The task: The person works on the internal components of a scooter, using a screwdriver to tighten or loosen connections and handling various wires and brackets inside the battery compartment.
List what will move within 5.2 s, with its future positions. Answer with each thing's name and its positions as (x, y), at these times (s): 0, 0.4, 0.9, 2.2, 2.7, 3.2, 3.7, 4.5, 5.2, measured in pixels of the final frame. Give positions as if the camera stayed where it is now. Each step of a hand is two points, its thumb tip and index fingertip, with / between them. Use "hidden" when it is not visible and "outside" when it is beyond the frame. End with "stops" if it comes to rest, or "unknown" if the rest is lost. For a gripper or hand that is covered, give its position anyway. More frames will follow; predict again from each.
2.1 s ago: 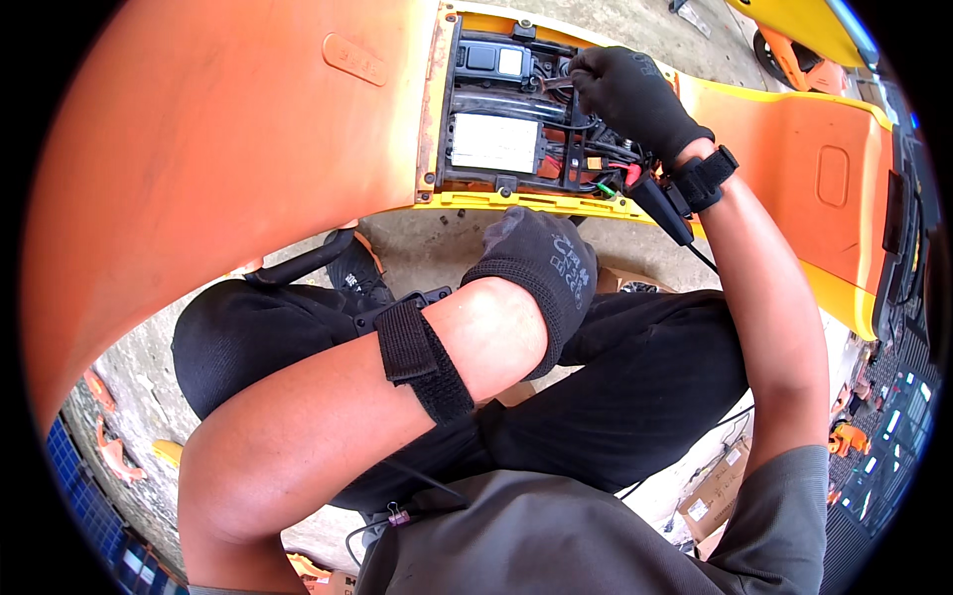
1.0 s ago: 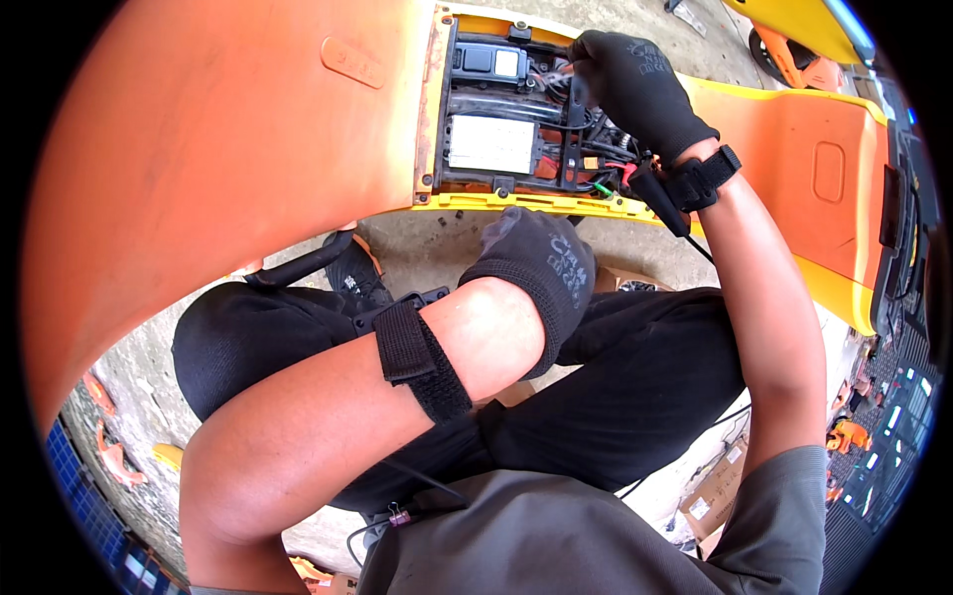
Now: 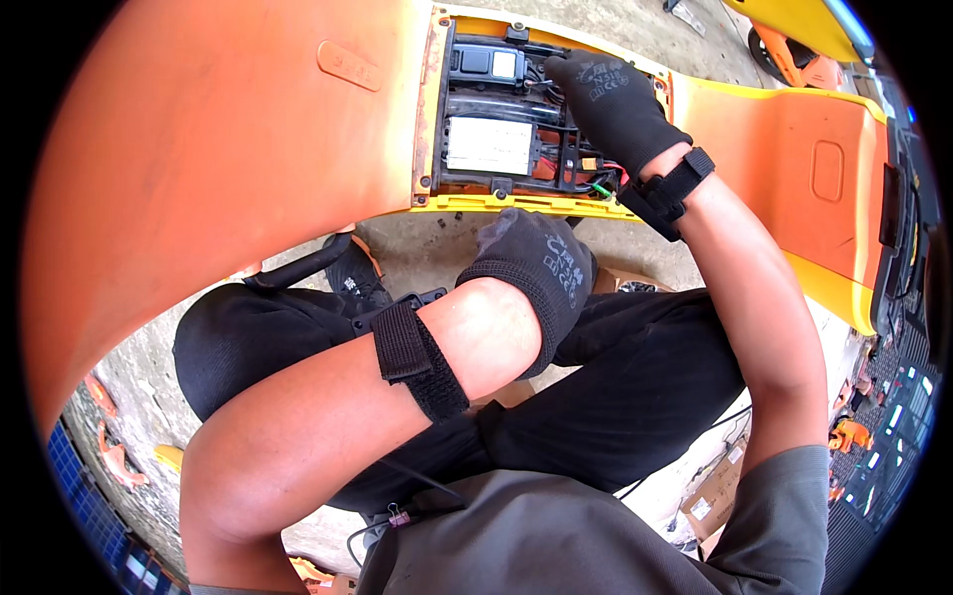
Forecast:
left hand: (537, 301)/(545, 267) (539, 296)/(547, 264) (521, 304)/(546, 264) (537, 298)/(546, 266) (533, 286)/(546, 259) (533, 287)/(545, 263) (539, 282)/(547, 257) (541, 281)/(546, 260) (529, 289)/(545, 262)
right hand: (568, 88)/(554, 74) (575, 68)/(568, 58) (572, 75)/(574, 71) (559, 79)/(564, 72) (567, 71)/(568, 68) (560, 72)/(554, 64) (564, 54)/(570, 53) (556, 72)/(570, 72) (575, 66)/(560, 56)

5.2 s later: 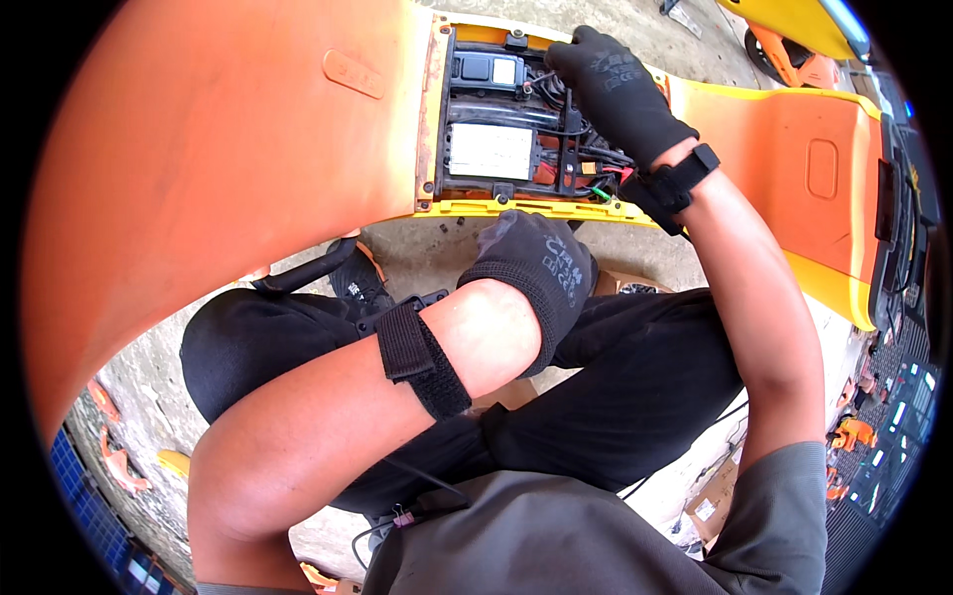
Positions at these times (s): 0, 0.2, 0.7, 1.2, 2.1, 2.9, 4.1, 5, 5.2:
small metal wrench: (542, 77) (550, 81) (544, 88) (542, 77) (544, 84) (671, 130) hidden hidden hidden
left hand: (531, 291)/(546, 265) (536, 289)/(549, 263) (541, 298)/(546, 269) (543, 296)/(549, 267) (535, 291)/(550, 263) (476, 108)/(474, 97) (506, 96)/(514, 83) stops
right hand: (572, 72)/(558, 62) (572, 70)/(574, 63) (560, 82)/(566, 75) (571, 74)/(556, 64) (572, 85)/(560, 75) (700, 132)/(709, 121) (600, 386)/(619, 371) (597, 382)/(600, 358) (600, 387)/(603, 368)

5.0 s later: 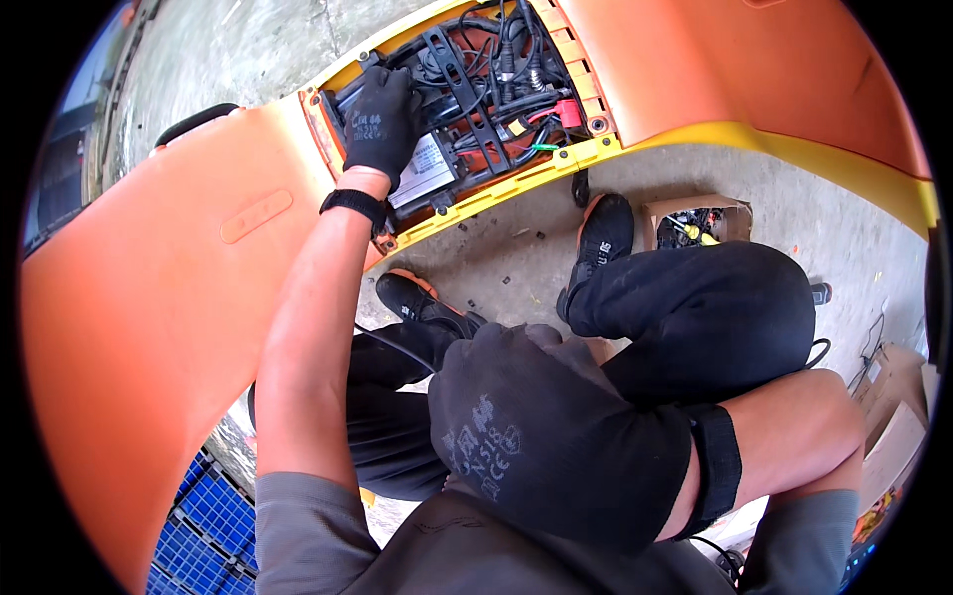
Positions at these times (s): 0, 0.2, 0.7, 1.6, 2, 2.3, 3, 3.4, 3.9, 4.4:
right hand: (481, 415)/(487, 388) (485, 421)/(492, 398) (478, 432)/(481, 399) (480, 433)/(480, 398) (461, 437)/(466, 403) (466, 438)/(470, 402) (468, 436)/(475, 404) (471, 438)/(478, 405) (468, 439)/(474, 407) (464, 441)/(469, 407)

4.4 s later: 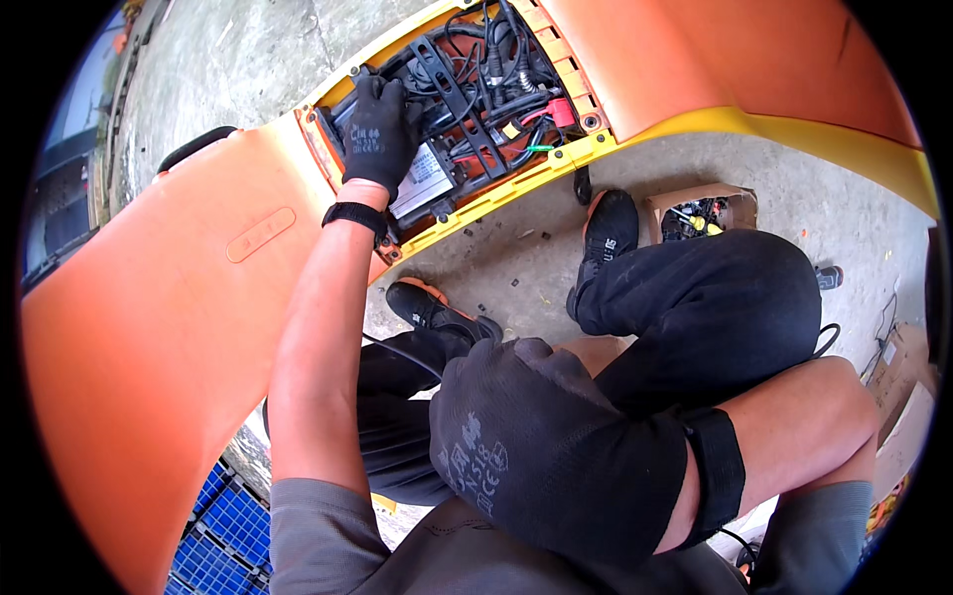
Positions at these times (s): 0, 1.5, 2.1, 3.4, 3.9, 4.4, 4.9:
right hand: (468, 445)/(473, 411) (482, 447)/(475, 404) (481, 442)/(476, 401) (487, 427)/(499, 405) (473, 442)/(480, 414) (487, 435)/(498, 413) (494, 428)/(507, 409)

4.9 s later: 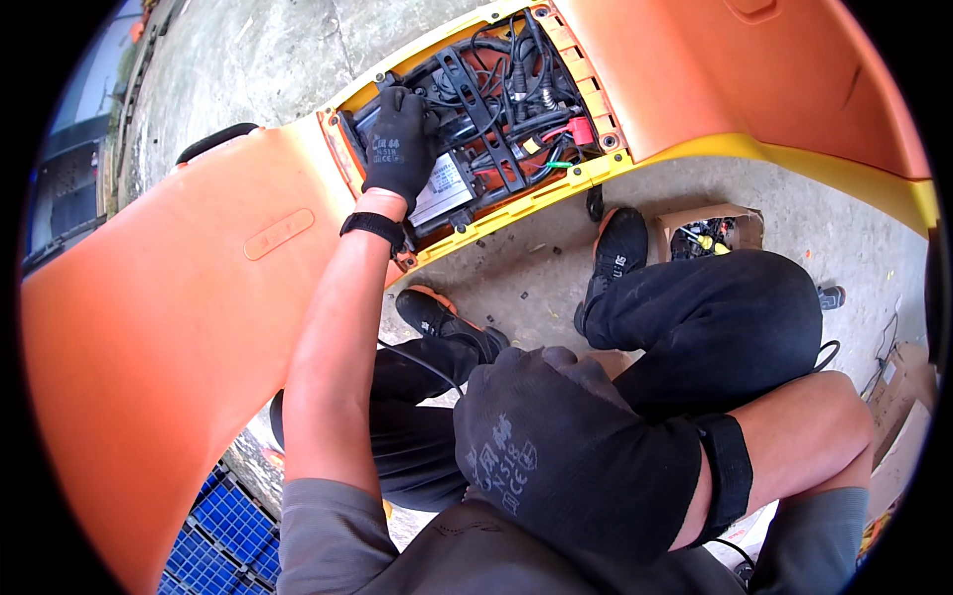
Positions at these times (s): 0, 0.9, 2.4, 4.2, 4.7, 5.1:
small metal wrench: hidden hidden hidden (422, 70) (398, 73) (410, 71)
left hand: (431, 119)/(423, 108) (421, 91)/(411, 84) (425, 84)/(413, 86) (438, 133)/(439, 109) (450, 134)/(445, 111) (442, 137)/(444, 112)
right hand: (508, 434)/(522, 416) (505, 433)/(522, 413) (508, 442)/(501, 405) (406, 46)/(428, 39) (382, 46)/(399, 38) (393, 46)/(414, 40)

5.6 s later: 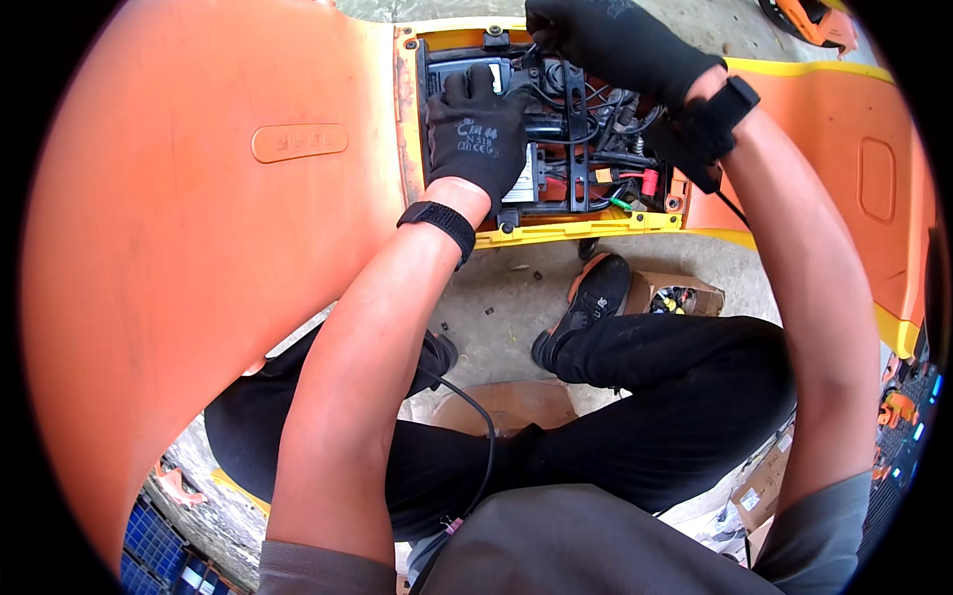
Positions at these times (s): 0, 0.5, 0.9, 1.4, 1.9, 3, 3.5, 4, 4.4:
right hand: (546, 34)/(548, 29) (554, 14)/(565, 25) (548, 18)/(565, 28) (547, 24)/(558, 28) (547, 38)/(545, 30) (546, 40)/(538, 43) (556, 24)/(563, 29) (546, 47)/(536, 38) (562, 26)/(567, 23)

